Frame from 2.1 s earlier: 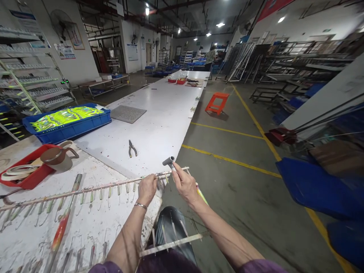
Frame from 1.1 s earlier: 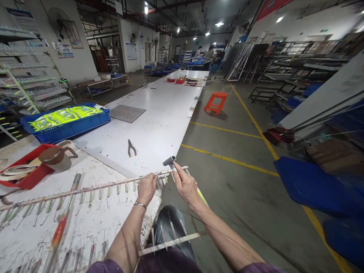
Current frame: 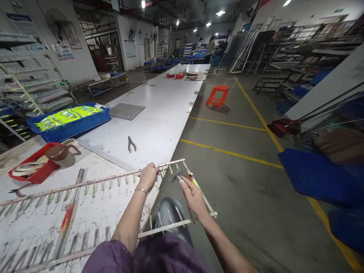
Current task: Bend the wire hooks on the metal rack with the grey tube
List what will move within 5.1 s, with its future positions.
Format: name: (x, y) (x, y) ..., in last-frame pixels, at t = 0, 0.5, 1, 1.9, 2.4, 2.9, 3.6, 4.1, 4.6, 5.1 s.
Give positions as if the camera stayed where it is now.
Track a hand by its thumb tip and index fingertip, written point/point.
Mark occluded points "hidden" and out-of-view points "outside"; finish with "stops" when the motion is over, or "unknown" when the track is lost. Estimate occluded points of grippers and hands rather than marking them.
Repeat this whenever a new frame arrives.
grey T-shaped tube tool: (167, 162) (166, 162) (165, 162) (167, 158) (167, 159) (172, 156) (175, 154) (166, 163) (173, 154) (167, 161)

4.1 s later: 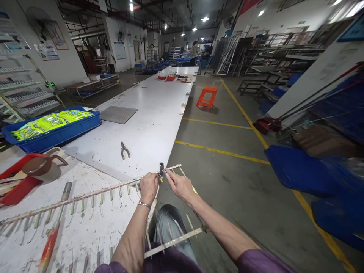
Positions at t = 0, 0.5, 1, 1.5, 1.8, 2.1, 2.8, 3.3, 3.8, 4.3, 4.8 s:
grey T-shaped tube tool: (162, 170) (169, 160) (163, 167) (170, 159) (164, 166) (167, 167) (166, 168) (171, 161) (165, 165) (169, 161) (170, 159)
right hand: (169, 175)/(165, 168) (171, 172)/(168, 163) (170, 173)/(167, 166) (172, 169)/(170, 161) (170, 173)/(166, 166) (172, 172)/(169, 167) (172, 174)/(169, 166) (174, 171)/(172, 163) (171, 172)/(169, 165) (173, 170)/(170, 163) (173, 169)/(171, 162)

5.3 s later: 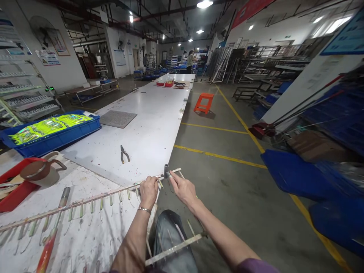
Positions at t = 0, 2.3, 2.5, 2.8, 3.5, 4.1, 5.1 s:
grey T-shaped tube tool: (167, 171) (203, 193) (195, 184) (184, 171) (169, 165) (166, 172) (168, 174)
metal rack with wire hooks: (50, 243) (51, 247) (51, 248) (52, 244) (55, 237) (54, 237) (51, 242)
left hand: (155, 181)/(157, 181) (162, 181)/(164, 182) (163, 178)/(164, 177) (162, 177)/(163, 180) stops
right hand: (173, 178)/(169, 171) (209, 200)/(201, 194) unknown

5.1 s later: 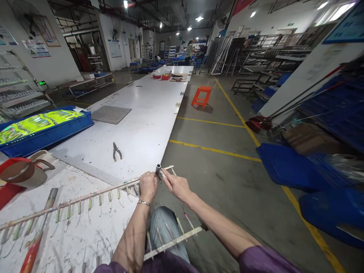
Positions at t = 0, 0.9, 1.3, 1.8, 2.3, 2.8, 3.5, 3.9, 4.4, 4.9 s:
grey T-shaped tube tool: (160, 172) (166, 159) (172, 157) (160, 168) (166, 158) (163, 165) (163, 164) (163, 164) (168, 157) (163, 164)
metal rack with wire hooks: (34, 247) (35, 247) (36, 246) (35, 246) (35, 246) (37, 238) stops
right hand: (166, 175)/(162, 168) (171, 168)/(167, 160) (173, 168)/(171, 159) (167, 176)/(164, 168) (170, 168)/(166, 159) (171, 170)/(168, 163) (171, 170)/(168, 163) (169, 171)/(166, 165) (173, 166)/(169, 158) (169, 171)/(167, 165)

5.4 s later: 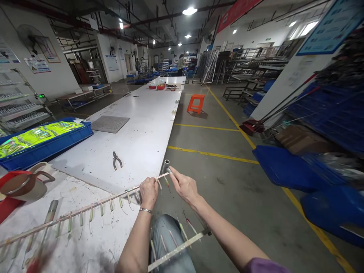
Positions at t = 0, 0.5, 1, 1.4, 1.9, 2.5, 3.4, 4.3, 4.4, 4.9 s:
grey T-shaped tube tool: (166, 167) (166, 168) (190, 182) (191, 185) (176, 169) (164, 168) (165, 169) (167, 166) (164, 170) (169, 167)
metal rack with wire hooks: (38, 256) (37, 257) (34, 266) (32, 270) (37, 256) (38, 252) (39, 252) (37, 254) (37, 256) (36, 259)
left hand: (154, 182)/(155, 184) (154, 182)/(155, 184) (151, 185)/(157, 182) (160, 185)/(163, 186) (160, 178)/(161, 181) (160, 177)/(161, 181) (160, 178)/(161, 181) stops
right hand: (172, 176)/(168, 169) (171, 178)/(168, 171) (193, 187)/(189, 183) (195, 190)/(189, 186) (181, 178)/(177, 171) (171, 174)/(166, 167) (172, 175)/(168, 168) stops

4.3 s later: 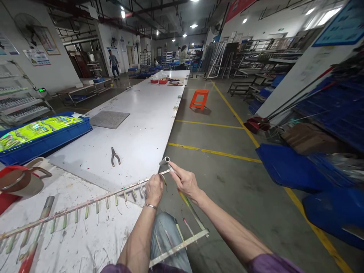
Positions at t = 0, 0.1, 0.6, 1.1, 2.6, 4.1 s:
metal rack with wire hooks: (31, 251) (30, 253) (30, 256) (28, 258) (28, 258) (29, 256)
right hand: (170, 174)/(166, 165) (170, 175)/(165, 168) (172, 174)/(168, 166) (172, 175)/(169, 168) (175, 172)/(171, 165) (177, 174)/(174, 167)

